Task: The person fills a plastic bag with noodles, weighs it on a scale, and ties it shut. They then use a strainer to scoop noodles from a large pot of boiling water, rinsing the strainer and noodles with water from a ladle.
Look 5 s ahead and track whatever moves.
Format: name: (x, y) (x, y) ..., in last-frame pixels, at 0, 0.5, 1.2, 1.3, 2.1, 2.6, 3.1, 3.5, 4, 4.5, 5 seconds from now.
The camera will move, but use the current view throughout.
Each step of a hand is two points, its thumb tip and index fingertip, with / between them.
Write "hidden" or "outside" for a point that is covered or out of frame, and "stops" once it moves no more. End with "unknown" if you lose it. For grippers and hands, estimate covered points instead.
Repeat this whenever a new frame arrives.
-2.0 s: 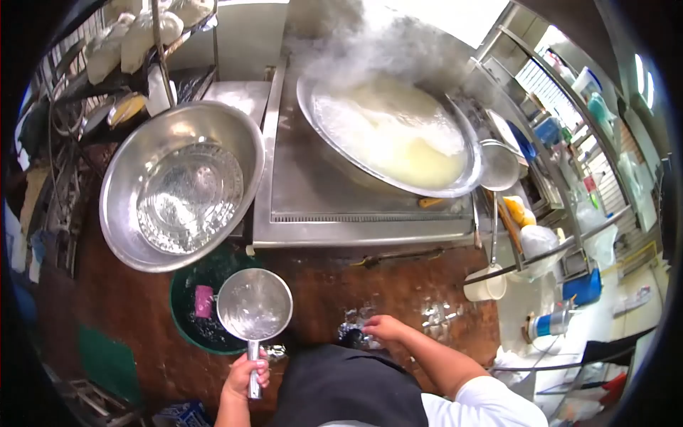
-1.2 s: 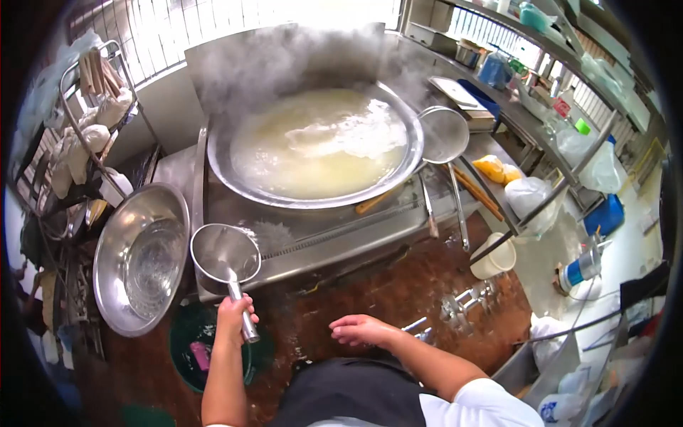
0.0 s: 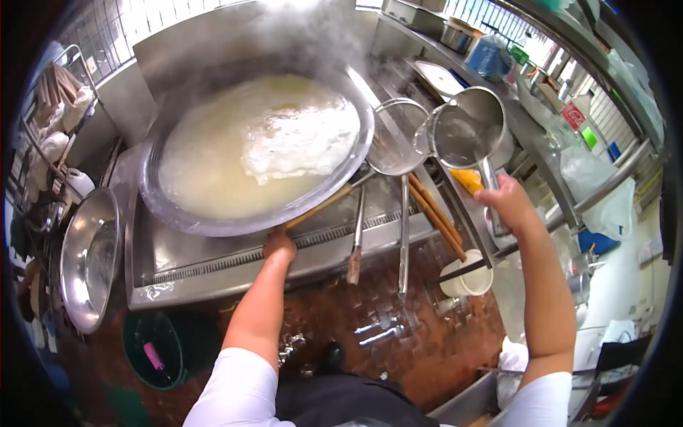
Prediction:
steel saucepan-style ladle: (470, 130) (464, 141) (430, 179) (424, 184) (448, 187) (448, 210) (229, 330) (157, 357) (180, 346) (135, 361) (100, 306)
wooden-handled mesh strainer: (379, 169) (385, 165) (396, 159) (394, 155) (399, 164) stops
left hand: (287, 236)/(278, 221) (307, 233)/(295, 233) (377, 228)/(358, 215) (383, 224)/(365, 210) (370, 232)/(353, 219) (335, 245)/(331, 241) (226, 385)/(228, 390) (207, 425)/outside outside (148, 377)/(161, 374) (120, 333)/(119, 333)
right hand: (478, 194)/(483, 189) (479, 190)/(485, 191) (460, 240)/(465, 226) (456, 246)/(461, 230) (459, 261)/(470, 252) (449, 298)/(458, 284) (279, 381)/(272, 363) (172, 368)/(176, 362) (189, 364)/(193, 358) (149, 389)/(150, 384) (129, 271)/(131, 283)

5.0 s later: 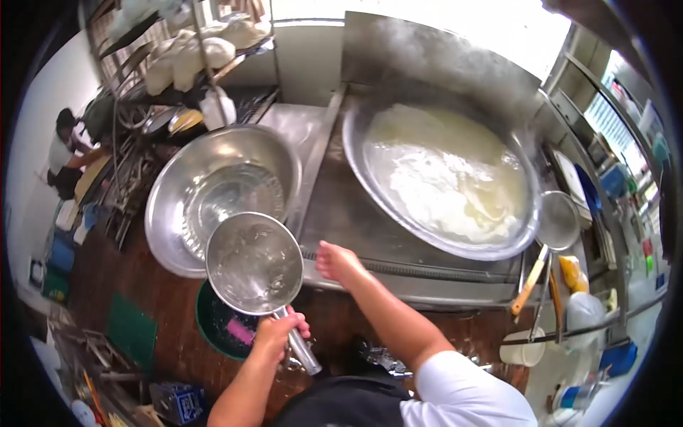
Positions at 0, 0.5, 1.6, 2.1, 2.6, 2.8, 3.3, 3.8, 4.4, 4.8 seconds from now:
steel saucepan-style ladle: (255, 265) (323, 224) (369, 217) (543, 261) (637, 254) (634, 249) (632, 253) (632, 253) hidden hidden
left hand: (300, 314)/(293, 312) (347, 270)/(341, 270) (322, 217)/(332, 213) (340, 275)/(340, 283) (368, 376)/(362, 381) (406, 352)/(401, 356) (426, 384)/(406, 380) (546, 379)/(542, 364) (578, 397)/(581, 384) (594, 384)/(596, 376)
right hand: (323, 243)/(318, 255) (351, 219)/(346, 220) (381, 304)/(389, 295) (568, 333)/(557, 327) (642, 272)/(639, 271) (642, 268)/(638, 267) (626, 305)/(619, 299) (550, 387)/(553, 378) (577, 403)/(580, 400) (595, 390)/(597, 388)

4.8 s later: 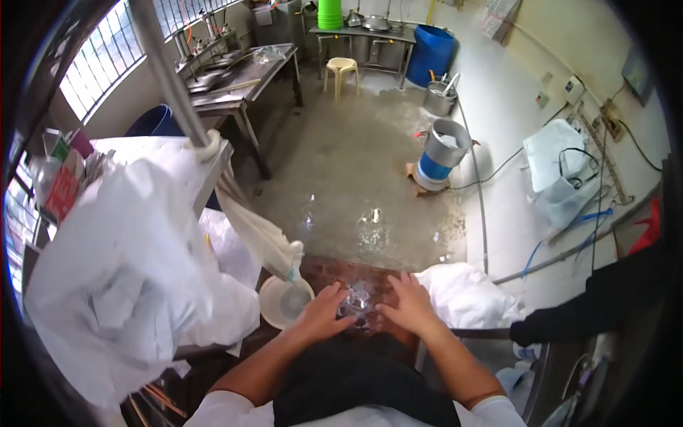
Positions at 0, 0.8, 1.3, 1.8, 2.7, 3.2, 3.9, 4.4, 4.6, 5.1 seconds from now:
left hand: (352, 319)/(344, 289) (372, 164)/(359, 156) (364, 115)/(357, 109) (351, 78)/(341, 78) (351, 59)/(341, 62) unknown
right hand: (378, 309)/(390, 278) (398, 151)/(397, 140) (395, 117)/(400, 111) (362, 73)/(356, 69) (356, 52)/(346, 51) (349, 45)/(340, 44) (339, 37)/(330, 36) unknown

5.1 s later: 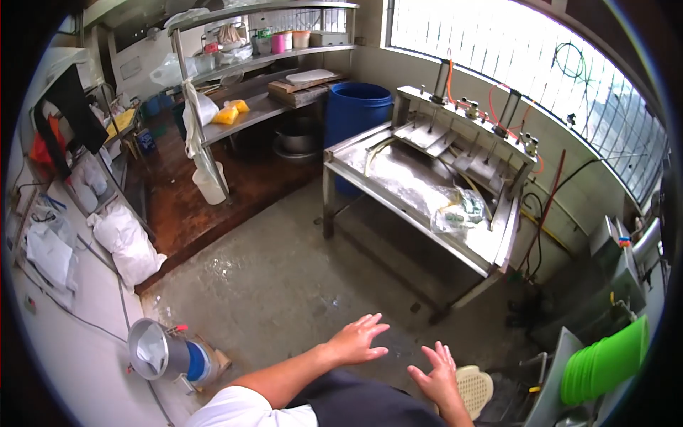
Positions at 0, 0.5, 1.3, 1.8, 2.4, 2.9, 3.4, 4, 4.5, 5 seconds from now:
left hand: (384, 350)/(385, 324) (376, 345)/(378, 319) (377, 344)/(379, 315) (378, 346)/(380, 316) (388, 349)/(393, 312) (388, 350)/(390, 315) unknown
right hand: (410, 369)/(426, 347) (399, 366)/(415, 344) (406, 355)/(438, 325) (405, 361)/(432, 331) (421, 354)/(449, 328) (412, 358)/(438, 329) (404, 361)/(428, 330) (397, 362)/(422, 330) unknown

